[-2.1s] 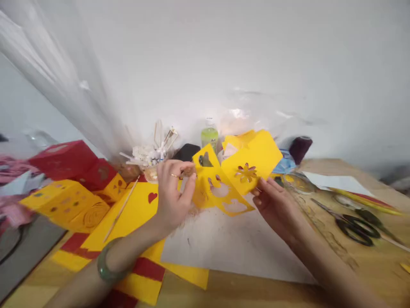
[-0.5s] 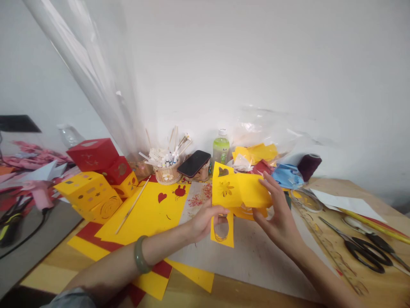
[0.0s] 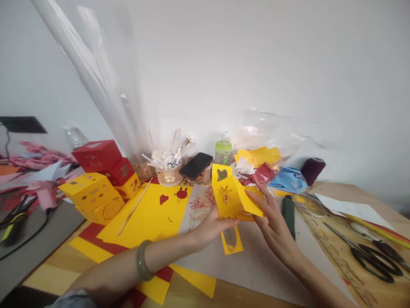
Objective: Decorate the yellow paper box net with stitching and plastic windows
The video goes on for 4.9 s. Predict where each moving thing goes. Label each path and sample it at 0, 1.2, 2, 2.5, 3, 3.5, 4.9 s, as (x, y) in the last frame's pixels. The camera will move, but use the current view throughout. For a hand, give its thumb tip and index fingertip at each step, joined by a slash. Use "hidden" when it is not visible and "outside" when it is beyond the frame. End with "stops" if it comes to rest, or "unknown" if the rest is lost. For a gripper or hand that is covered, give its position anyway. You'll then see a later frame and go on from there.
yellow paper box net with cut-outs: (233, 199) (240, 220) (243, 239) (239, 243) (237, 240) (237, 236) (237, 236)
left hand: (244, 219)/(243, 204) (263, 252)/(255, 223) (223, 250)/(228, 219) (218, 254)/(226, 249) (219, 254)/(223, 248) (220, 252)/(225, 246) (192, 233)/(197, 227)
right hand: (252, 211)/(246, 193) (242, 213)/(235, 206) (281, 239)/(270, 233) (282, 251)/(266, 243) (280, 247)/(261, 233) (285, 244)/(264, 225) (278, 260)/(260, 240)

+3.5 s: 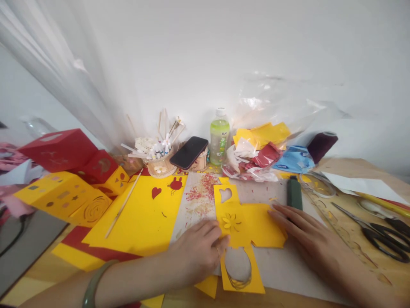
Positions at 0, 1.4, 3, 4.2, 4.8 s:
left hand: (221, 247)/(226, 239) (188, 232)/(194, 223) (185, 233)/(190, 229) (151, 151)/(151, 150) (153, 144)/(158, 145)
right hand: (293, 232)/(269, 212) (284, 247)/(265, 228) (290, 241)/(279, 232) (288, 240)/(277, 231) (286, 240)/(275, 232)

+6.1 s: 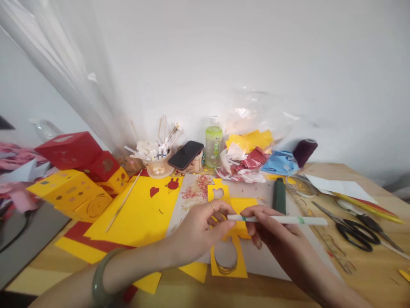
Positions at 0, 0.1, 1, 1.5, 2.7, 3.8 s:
white marker with green tip: (277, 220) (275, 224) (260, 217) (255, 214) (253, 224) (253, 224)
left hand: (238, 223)/(234, 221) (239, 232)/(235, 229) (209, 240)/(205, 242) (216, 231)/(219, 224) (219, 228)/(219, 223) (218, 229)/(220, 222)
right hand: (253, 213)/(240, 217) (252, 218)/(242, 227) unknown

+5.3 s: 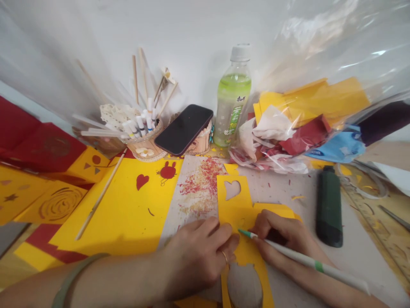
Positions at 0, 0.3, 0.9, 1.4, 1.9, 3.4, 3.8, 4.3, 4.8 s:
white marker with green tip: (301, 259) (302, 255) (303, 255) (313, 237) (302, 254) (298, 252) (343, 235) (303, 243) (290, 242)
right hand: (254, 235)/(265, 247) (255, 234)/(265, 246) (254, 233)/(265, 246) (263, 213)/(275, 231) (250, 233)/(264, 244) (251, 230)/(264, 240) (281, 205)/(286, 222) (252, 219)/(265, 229) (247, 218)/(259, 232)

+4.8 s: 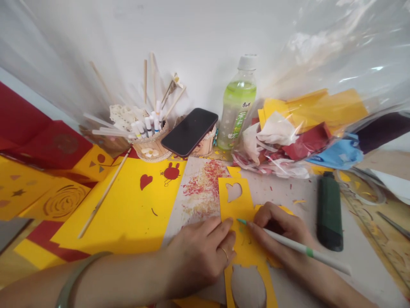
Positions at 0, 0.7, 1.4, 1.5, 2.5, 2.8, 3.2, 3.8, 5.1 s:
white marker with green tip: (293, 245) (294, 247) (298, 245) (294, 243) (298, 245) (301, 245) (301, 245) (294, 243) (304, 244)

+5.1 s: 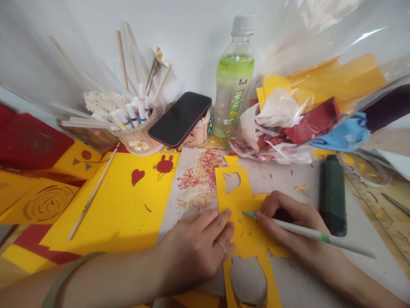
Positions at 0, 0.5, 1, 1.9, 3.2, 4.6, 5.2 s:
white marker with green tip: (308, 233) (312, 233) (309, 238) (313, 239) (320, 241) (324, 246) (318, 237)
right hand: (258, 212)/(271, 226) (262, 211)/(275, 224) (260, 218)/(275, 232) (261, 217)/(275, 231) (265, 220)/(282, 234) (264, 227)/(286, 240) (262, 223)/(281, 236)

